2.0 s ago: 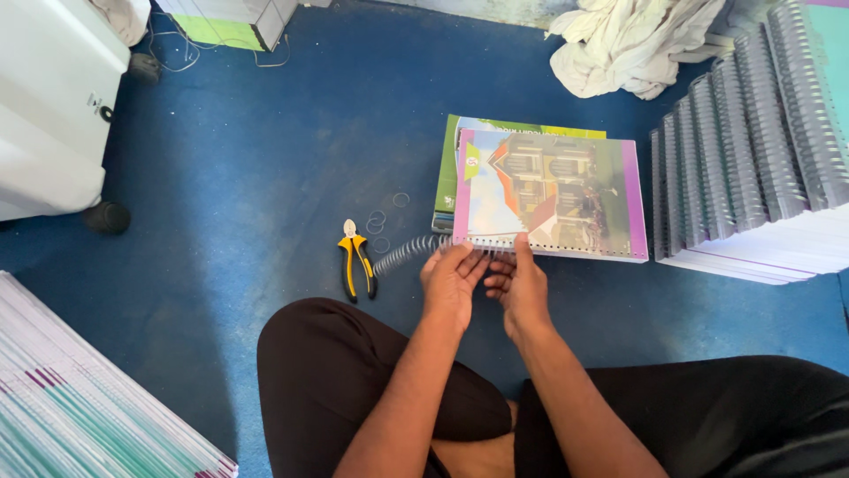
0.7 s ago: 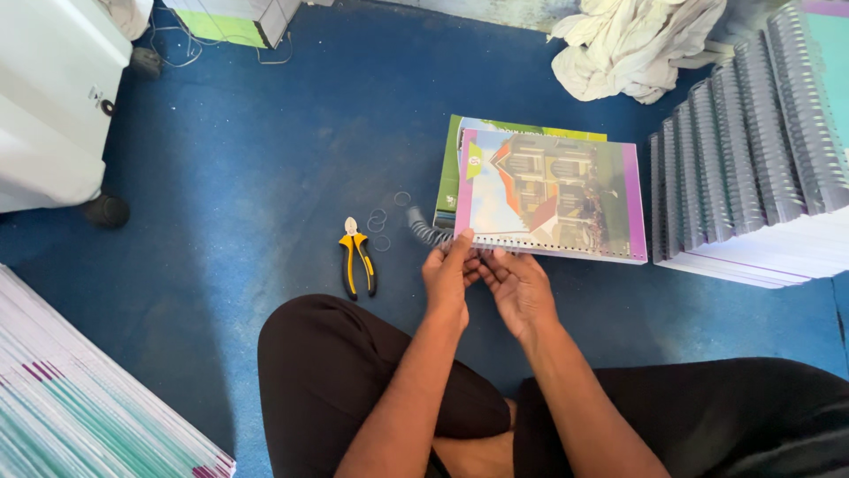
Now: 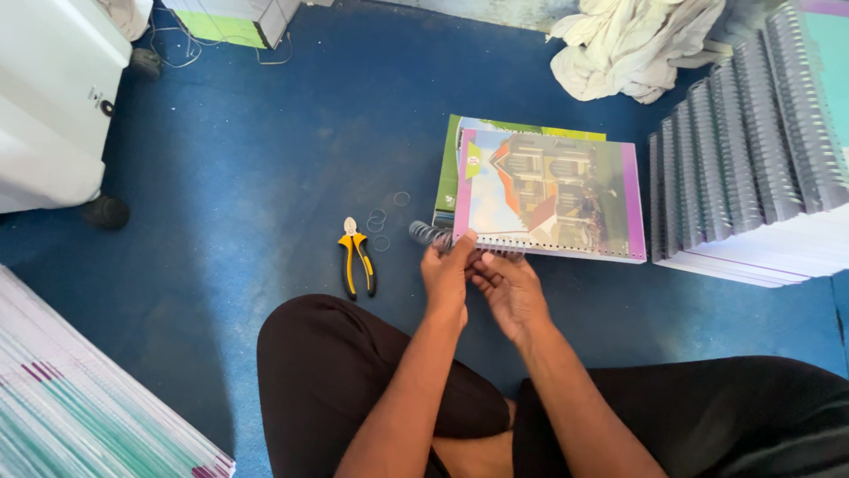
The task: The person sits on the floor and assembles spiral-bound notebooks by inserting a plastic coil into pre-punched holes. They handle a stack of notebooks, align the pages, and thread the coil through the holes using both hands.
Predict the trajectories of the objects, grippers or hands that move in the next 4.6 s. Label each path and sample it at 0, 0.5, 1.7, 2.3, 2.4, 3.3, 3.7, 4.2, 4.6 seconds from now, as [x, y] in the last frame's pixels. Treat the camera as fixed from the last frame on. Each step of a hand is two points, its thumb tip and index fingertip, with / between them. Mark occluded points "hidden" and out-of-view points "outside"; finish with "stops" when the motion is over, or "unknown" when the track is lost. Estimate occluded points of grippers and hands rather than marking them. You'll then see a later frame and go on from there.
right hand: [489, 255]/[492, 247] [500, 245]/[492, 257] [525, 238]/[503, 252] [532, 236]/[505, 250] [533, 237]/[506, 248] [522, 236]/[508, 257] [510, 249]/[510, 233] [527, 238]/[511, 246] [507, 247]/[510, 239]

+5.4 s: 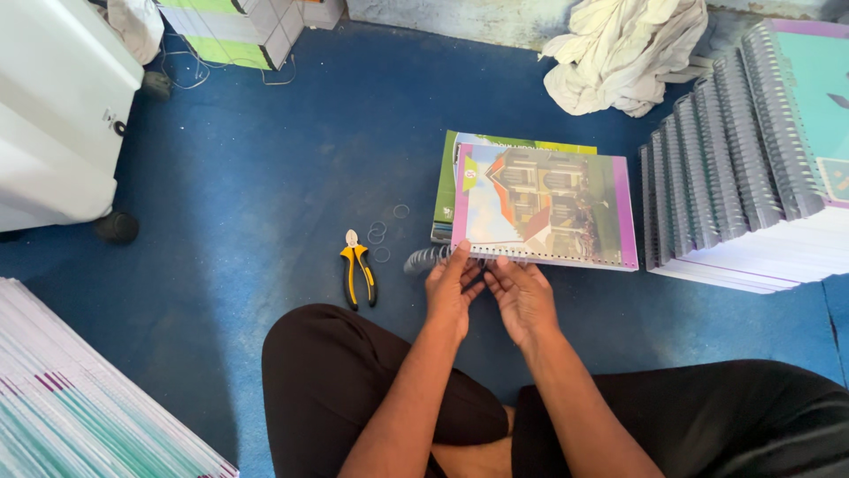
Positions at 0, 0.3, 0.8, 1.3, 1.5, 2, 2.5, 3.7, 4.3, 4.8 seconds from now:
right hand: [504, 257]/[507, 250] [508, 253]/[507, 260] [503, 262]/[503, 257] [522, 254]/[506, 259] [525, 259]/[510, 261] [524, 251]/[508, 271] [504, 265]/[510, 246] [508, 253]/[505, 266] [505, 258]/[506, 263] [509, 259]/[500, 261]

